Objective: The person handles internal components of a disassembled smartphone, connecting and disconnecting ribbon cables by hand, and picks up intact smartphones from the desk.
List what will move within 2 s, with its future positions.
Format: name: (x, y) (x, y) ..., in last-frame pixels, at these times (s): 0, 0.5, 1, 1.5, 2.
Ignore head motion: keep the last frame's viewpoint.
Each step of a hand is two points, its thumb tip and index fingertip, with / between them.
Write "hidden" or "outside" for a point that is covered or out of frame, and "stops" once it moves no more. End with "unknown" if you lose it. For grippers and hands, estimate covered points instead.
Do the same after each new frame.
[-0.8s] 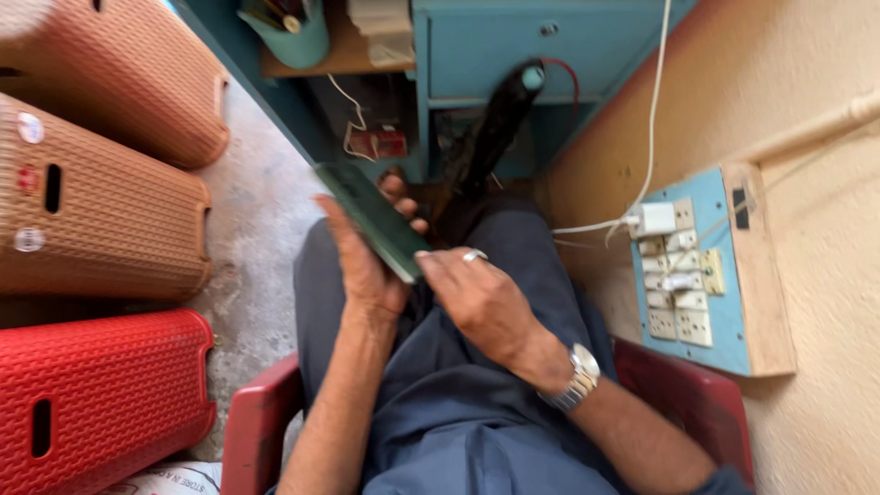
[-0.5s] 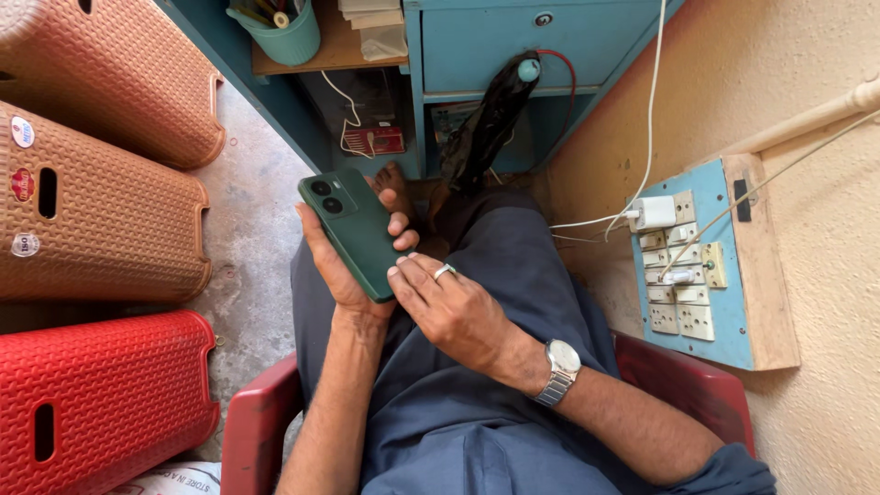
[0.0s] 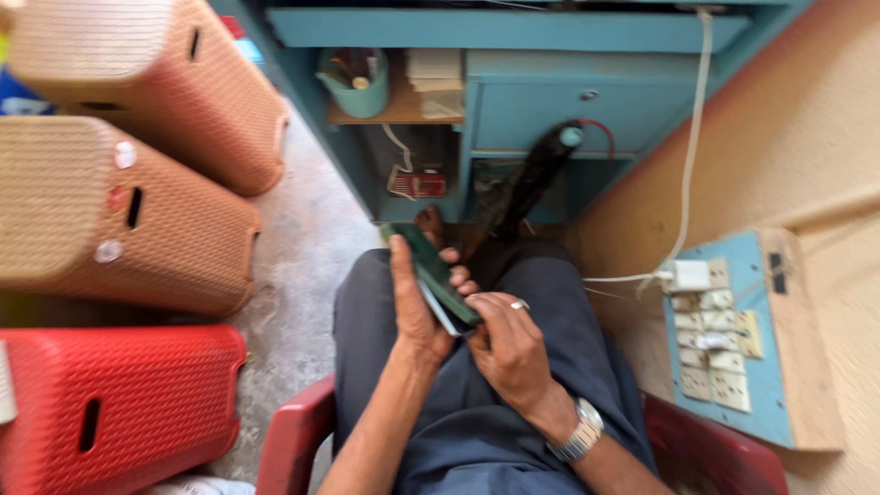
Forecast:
dark green phone case: (433, 278) (477, 267) (658, 68) outside outside
light blue smartphone: (428, 292) (473, 305) (457, 301) (450, 290) (449, 287)
left hand: (392, 240)/(431, 235) (470, 301)/(478, 236) (441, 275)/(499, 243) (413, 241)/(490, 238) (420, 243)/(480, 234)
right hand: (479, 318)/(474, 299) (530, 290)/(535, 275) (713, 131)/(721, 111) outside outside

